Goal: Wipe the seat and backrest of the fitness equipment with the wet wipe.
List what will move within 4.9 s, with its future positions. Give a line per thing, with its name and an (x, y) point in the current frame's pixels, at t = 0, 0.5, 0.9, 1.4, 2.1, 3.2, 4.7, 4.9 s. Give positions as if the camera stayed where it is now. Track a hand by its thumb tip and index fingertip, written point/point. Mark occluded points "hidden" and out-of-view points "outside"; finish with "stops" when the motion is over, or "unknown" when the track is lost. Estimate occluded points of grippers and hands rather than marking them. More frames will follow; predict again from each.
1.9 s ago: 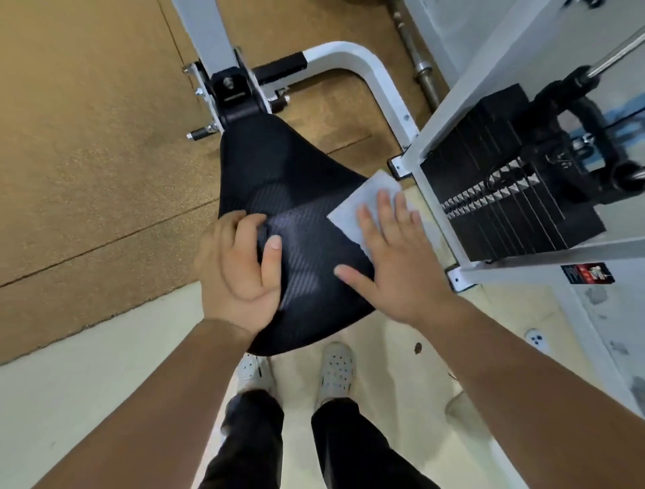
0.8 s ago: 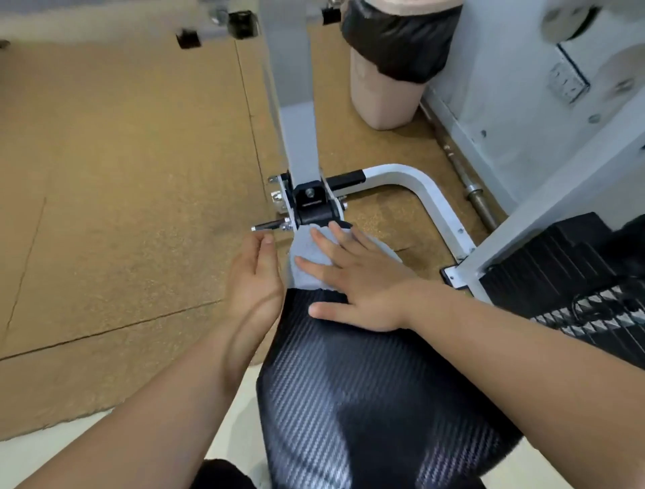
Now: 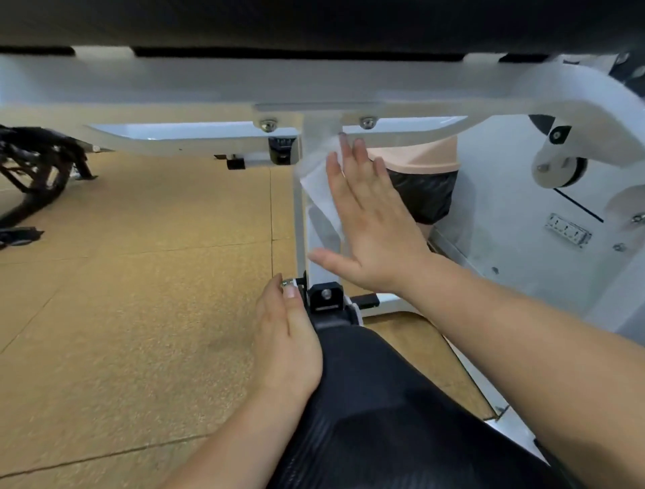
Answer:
white wet wipe: (331, 190) (313, 180) (314, 253) (317, 273) (327, 156) hidden outside outside
left hand: (284, 283)/(277, 268) (301, 289)/(292, 270) (299, 290)/(288, 274) (295, 290)/(289, 278) (301, 290)/(293, 282) unknown
right hand: (305, 248)/(332, 158) (318, 237)/(312, 165) (343, 292)/(315, 245) (353, 286)/(322, 267) (365, 183)/(323, 142) unknown

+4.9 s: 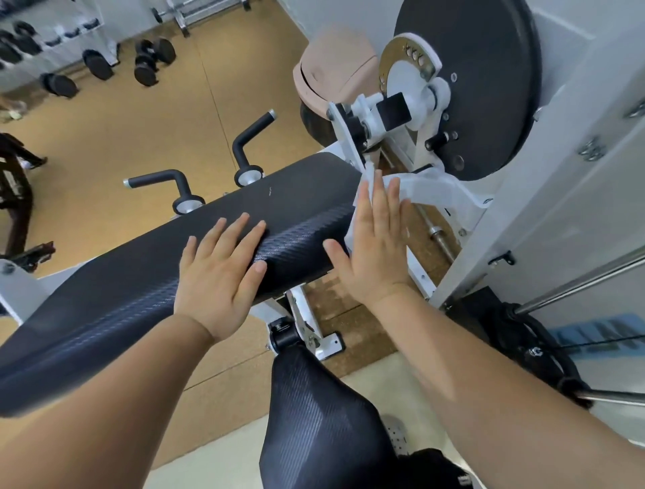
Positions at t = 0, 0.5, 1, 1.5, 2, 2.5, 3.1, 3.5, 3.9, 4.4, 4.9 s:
white wet wipe: (365, 212) (368, 214) (361, 224) (314, 237) (257, 251) (219, 272) (110, 322) (110, 316) (32, 373) (45, 372) (238, 256)
left hand: (258, 256)/(259, 224) (254, 257)/(254, 221) (251, 255)/(255, 219) (124, 311)/(141, 270) (45, 352)/(69, 305) (11, 354)/(42, 306) outside outside outside outside (116, 371)/(110, 315)
right hand: (327, 232)/(369, 181) (314, 236)/(355, 186) (318, 226)/(377, 207) (263, 243)/(327, 219) (209, 254)/(271, 229) (168, 280)/(235, 251) (64, 343)/(122, 301) (76, 337)/(116, 292) (19, 425)/outside (28, 431)/(14, 377) (209, 283)/(236, 232)

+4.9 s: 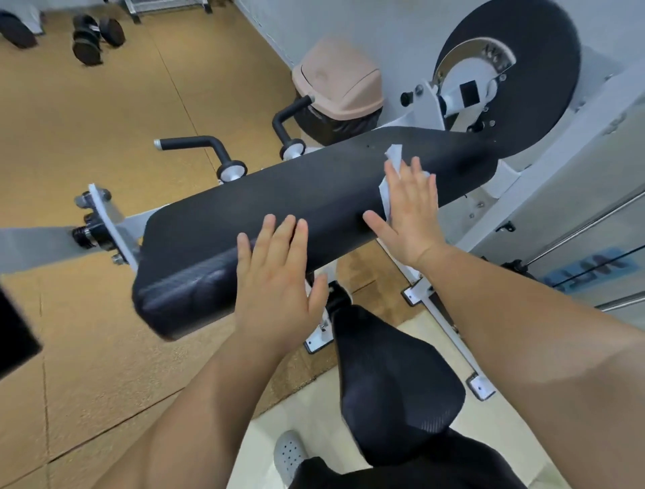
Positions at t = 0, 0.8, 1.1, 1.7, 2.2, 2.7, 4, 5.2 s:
white wet wipe: (398, 181) (476, 157) (511, 147) (469, 149) (462, 153) (456, 162) (475, 154) (508, 183)
left hand: (320, 270)/(298, 224) (477, 183)/(447, 153) (492, 158)/(459, 136) (486, 137)/(449, 126) (482, 139)/(447, 130) (481, 140)/(448, 130) (479, 140)/(450, 138) (507, 187)/(488, 164)
right hand: (366, 207)/(389, 163) (450, 189)/(459, 147) (496, 163)/(496, 139) (458, 157)/(455, 152) (443, 161)/(445, 153) (434, 183)/(461, 156) (466, 150)/(460, 153) (509, 201)/(502, 180)

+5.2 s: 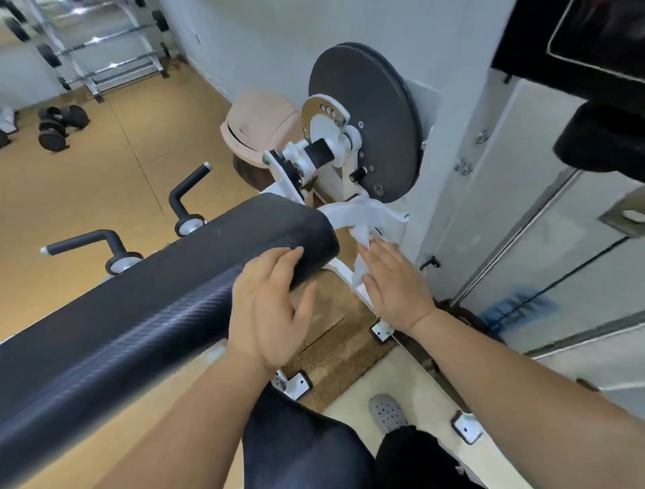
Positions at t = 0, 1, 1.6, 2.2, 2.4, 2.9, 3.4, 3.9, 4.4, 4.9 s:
white wet wipe: (365, 247) outside outside outside outside outside outside outside outside outside
left hand: (310, 282)/(298, 252) outside outside outside outside unknown
right hand: (365, 269)/(362, 242) outside outside outside outside unknown

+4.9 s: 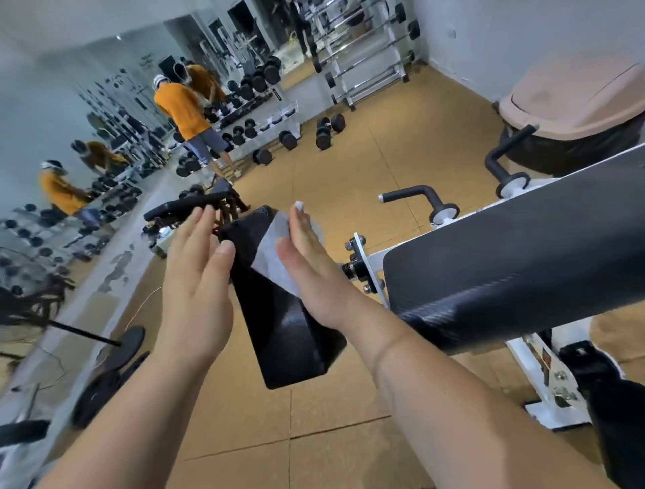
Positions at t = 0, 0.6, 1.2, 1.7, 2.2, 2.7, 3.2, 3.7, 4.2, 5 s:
white wet wipe: (286, 252) (279, 268) (279, 335) (305, 409) (287, 419) (293, 420) (190, 432) (205, 326) (241, 322) (229, 253)
left hand: (224, 243)/(220, 203) (229, 246)/(237, 211) (230, 261)/(232, 213) (252, 357)/(270, 313) (242, 362)/(284, 330) (240, 357)/(278, 336) (200, 324)/(222, 299) (204, 244)/(211, 226) (230, 226)/(235, 219) (229, 203)/(232, 215)
right hand: (272, 240)/(294, 205) (267, 302)/(287, 227) (268, 345)/(303, 286) (320, 431)/(332, 399) (223, 435)/(315, 377) (222, 445)/(336, 369) (132, 427)/(232, 413) (192, 292)/(232, 324) (241, 267)/(260, 317) (237, 217)/(249, 263)

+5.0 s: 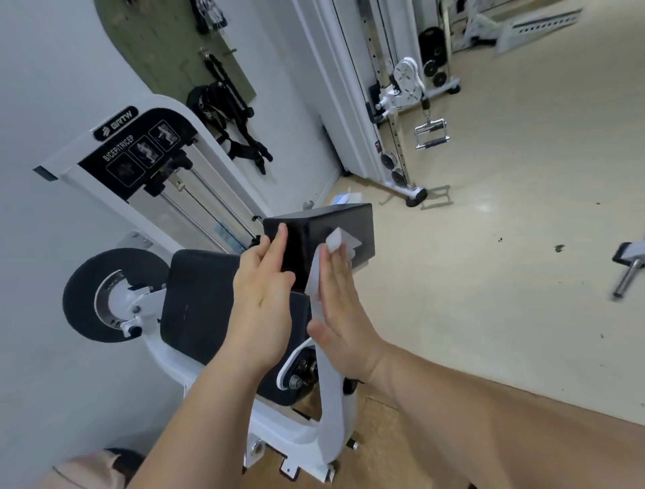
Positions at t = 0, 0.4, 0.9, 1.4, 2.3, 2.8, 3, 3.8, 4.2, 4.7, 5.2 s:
white wet wipe: (333, 257) (345, 236) (319, 240) (290, 258) (304, 268) (319, 303) (337, 331) (343, 299) (354, 334) (355, 317) (349, 412)
left hand: (280, 268)/(282, 221) (277, 273)/(282, 224) (245, 264)/(263, 226) (224, 279)/(251, 245) (234, 305)/(263, 272) (289, 371)/(300, 339) (290, 382)/(303, 350) (302, 405)/(303, 356) (313, 383)/(323, 352) (304, 382)/(321, 352) (301, 435)/(317, 390)
right hand: (303, 313)/(325, 248) (312, 264)/(345, 223) (294, 274)/(329, 214) (262, 297)/(287, 232) (296, 311)/(284, 265) (309, 346)/(314, 294) (327, 397)/(317, 339) (314, 356)/(328, 300) (308, 385)/(347, 331) (310, 356)/(344, 304) (289, 443)/(337, 401)

